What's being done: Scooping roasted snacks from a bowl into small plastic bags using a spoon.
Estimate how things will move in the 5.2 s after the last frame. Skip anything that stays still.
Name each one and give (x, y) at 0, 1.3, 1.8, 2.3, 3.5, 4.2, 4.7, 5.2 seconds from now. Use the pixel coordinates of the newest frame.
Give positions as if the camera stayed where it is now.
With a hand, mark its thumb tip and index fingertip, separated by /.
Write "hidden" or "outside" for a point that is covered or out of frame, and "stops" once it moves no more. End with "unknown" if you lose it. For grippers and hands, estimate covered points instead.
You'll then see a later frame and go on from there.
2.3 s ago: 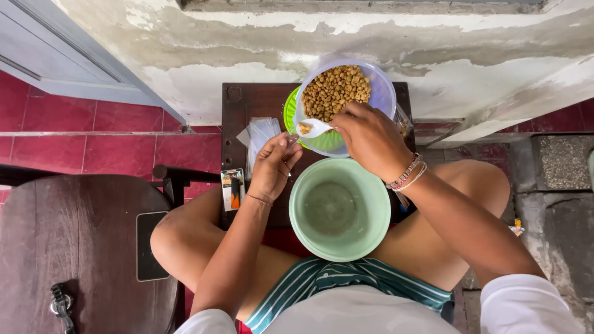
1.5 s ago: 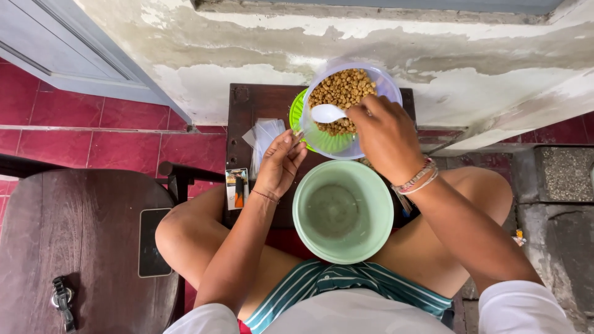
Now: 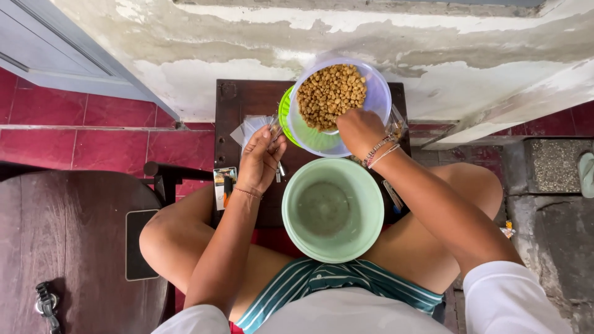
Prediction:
white plastic spoon: (334, 131) (346, 127) (339, 120) (340, 121) (338, 120) (331, 127) (325, 126) (322, 130)
small clear plastic bag: (274, 133) (251, 132) (251, 130) (253, 130) (255, 131) (257, 131) (260, 134) (269, 134)
left hand: (267, 134)/(270, 128) (244, 133)/(246, 126) (244, 133)/(246, 125) (246, 133)/(247, 126) (247, 135)/(249, 128) (248, 135)/(250, 128) (253, 137)/(254, 129) (261, 139)/(263, 132)
right hand: (348, 126)/(350, 136) (361, 124)/(365, 134) (353, 118)/(355, 123) (354, 119)/(353, 121) (354, 121)/(350, 123) (349, 128)/(340, 125) (340, 128)/(336, 127) (340, 131)/(337, 130)

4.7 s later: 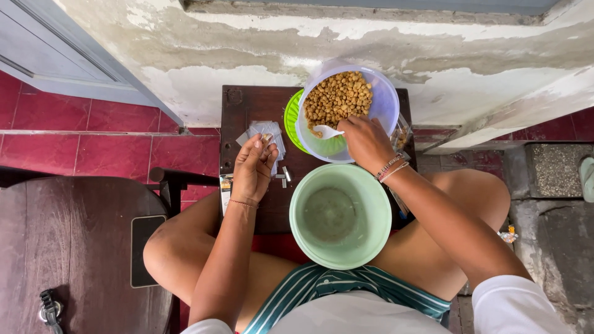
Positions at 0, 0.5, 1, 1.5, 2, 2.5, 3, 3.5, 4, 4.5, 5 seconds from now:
white plastic spoon: (330, 132) (328, 137) (330, 136) (317, 140) (308, 143) (307, 144) (344, 142) (343, 135) (341, 131) (335, 128) (337, 135)
small clear plastic bag: (266, 140) (276, 141) (285, 150) (290, 154) (289, 156) (289, 158) (285, 152) stops
left hand: (259, 143)/(260, 136) (268, 146)/(270, 138) (286, 155)/(282, 140) (284, 155)/(278, 130) (280, 161)/(283, 142) (288, 164)/(286, 142) (282, 159)/(278, 138) (280, 158)/(279, 138) stops
right hand: (346, 134)/(342, 133) (346, 137)/(344, 136) (351, 137)/(347, 135) (342, 138)/(334, 138) (342, 139)/(326, 141) (341, 137)/(324, 140) (363, 140)/(361, 145) (361, 129)/(353, 132) (352, 125)/(351, 127) (351, 125)/(346, 124) (358, 133)/(345, 130)

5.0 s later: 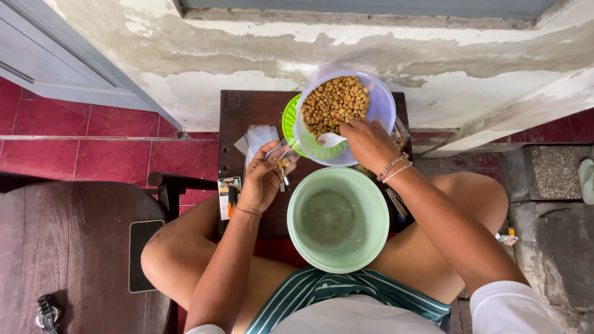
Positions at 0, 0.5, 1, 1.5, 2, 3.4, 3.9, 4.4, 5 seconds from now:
white plastic spoon: (334, 139) (332, 141) (314, 142) (308, 143) (305, 151) (379, 167) (357, 171) (437, 161) (401, 170)
small clear plastic bag: (283, 159) (285, 160) (291, 162) (288, 161) (291, 164) (277, 155) (319, 186) (403, 165) (387, 172)
left hand: (274, 163)/(277, 143) (275, 163)/(280, 144) (279, 167)/(285, 145) (283, 167)/(285, 146) (289, 175)/(285, 143) (286, 161)/(271, 153) (316, 205)/(302, 167) (251, 161)/(249, 151) (263, 161)/(259, 153)
right hand: (355, 137)/(343, 135) (349, 138)/(350, 141) (338, 139)/(331, 138) (337, 139)/(321, 138) (335, 142)/(317, 146) (380, 179)/(383, 165) (329, 185)/(330, 181) (419, 177)/(420, 173) (398, 186)/(397, 184)

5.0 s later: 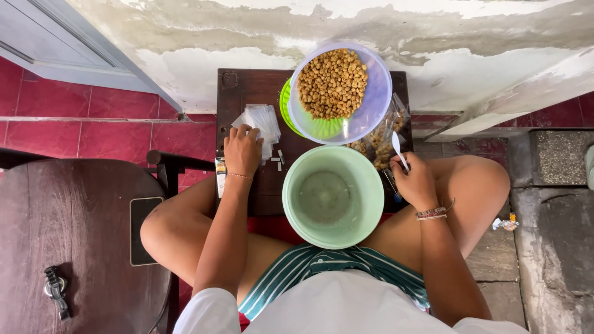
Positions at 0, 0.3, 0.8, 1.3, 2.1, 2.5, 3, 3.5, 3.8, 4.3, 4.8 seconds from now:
white plastic spoon: (398, 148) (400, 148) (409, 148) (411, 129) hidden hidden (340, 105) (341, 104) (340, 102) (351, 130) (335, 123)
small clear plastic bag: hidden hidden (240, 119) (229, 121) (256, 133) (267, 134) (267, 130) (265, 129) (266, 131) (273, 131) (266, 131)
left hand: (260, 140)/(257, 132) (259, 139)/(258, 133) (244, 122)/(249, 114) (231, 128)/(232, 115) (256, 132)/(252, 121) (263, 134)/(260, 131) (263, 132)/(253, 125) (254, 125)/(246, 117) (256, 130)/(257, 123) (271, 135)/(270, 125) (261, 128)/(260, 123)
right hand: (394, 165)/(393, 163) (396, 163)/(402, 151) (403, 160)/(413, 148) (416, 143)/(415, 130) (355, 77)/(357, 79) (354, 81)/(357, 87) (353, 101)/(356, 107) (355, 105)/(356, 109) (357, 99)/(357, 102) (365, 117)/(372, 129) (353, 117)/(352, 120)

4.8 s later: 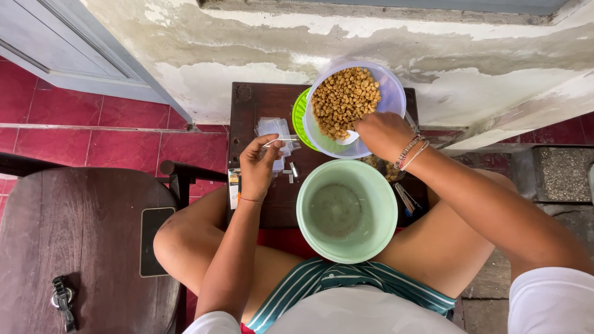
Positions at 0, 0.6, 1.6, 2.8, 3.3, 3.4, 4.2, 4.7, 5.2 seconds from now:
white plastic spoon: (350, 137) (352, 132) (347, 131) (335, 136) (320, 130) (316, 132) (352, 140) (339, 132) (335, 131)
small clear plastic bag: (283, 144) (283, 141) (283, 140) (302, 143) (296, 145) (298, 149) (290, 145) (289, 145) (295, 144)
left hand: (278, 141)/(278, 136) (277, 139)/(278, 136) (275, 139)/(277, 136) (294, 142)/(294, 136) (302, 147)/(279, 120) (299, 148)/(284, 127) (292, 151)/(286, 136) stops
right hand: (369, 131)/(367, 135) (370, 127)/(367, 130) (367, 130)/(357, 128) (356, 130)/(361, 141) (348, 131)/(340, 132) (349, 130)/(335, 133) (374, 135)/(377, 143) (354, 132)/(363, 144) (348, 131)/(347, 132)

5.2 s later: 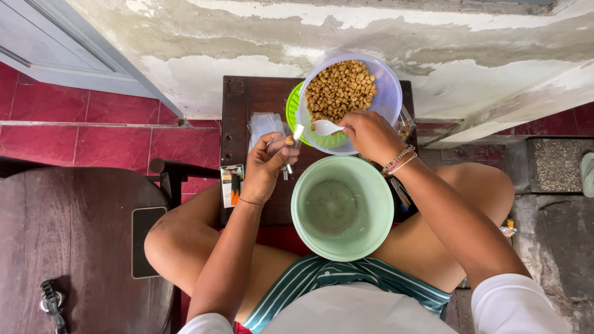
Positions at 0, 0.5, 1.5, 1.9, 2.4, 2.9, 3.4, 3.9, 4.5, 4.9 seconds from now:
white plastic spoon: (329, 127) (332, 129) (315, 131) (312, 134) (304, 143) (333, 115) (341, 133) (339, 126) (337, 127) (335, 123)
small clear plastic bag: (289, 142) (292, 142) (297, 147) (297, 146) (298, 152) (290, 147) stops
left hand: (287, 149)/(281, 136) (292, 153)/(287, 137) (297, 157)/(293, 141) (296, 155)/(293, 142) (297, 155)/(295, 143) (290, 152)/(290, 141) stops
right hand: (344, 127)/(343, 128) (345, 130)/(344, 130) (339, 131)/(332, 128) (336, 134)/(327, 129) (328, 138)/(319, 137) (356, 118)/(351, 116) (358, 132)/(360, 136) (354, 126)/(351, 126) stops

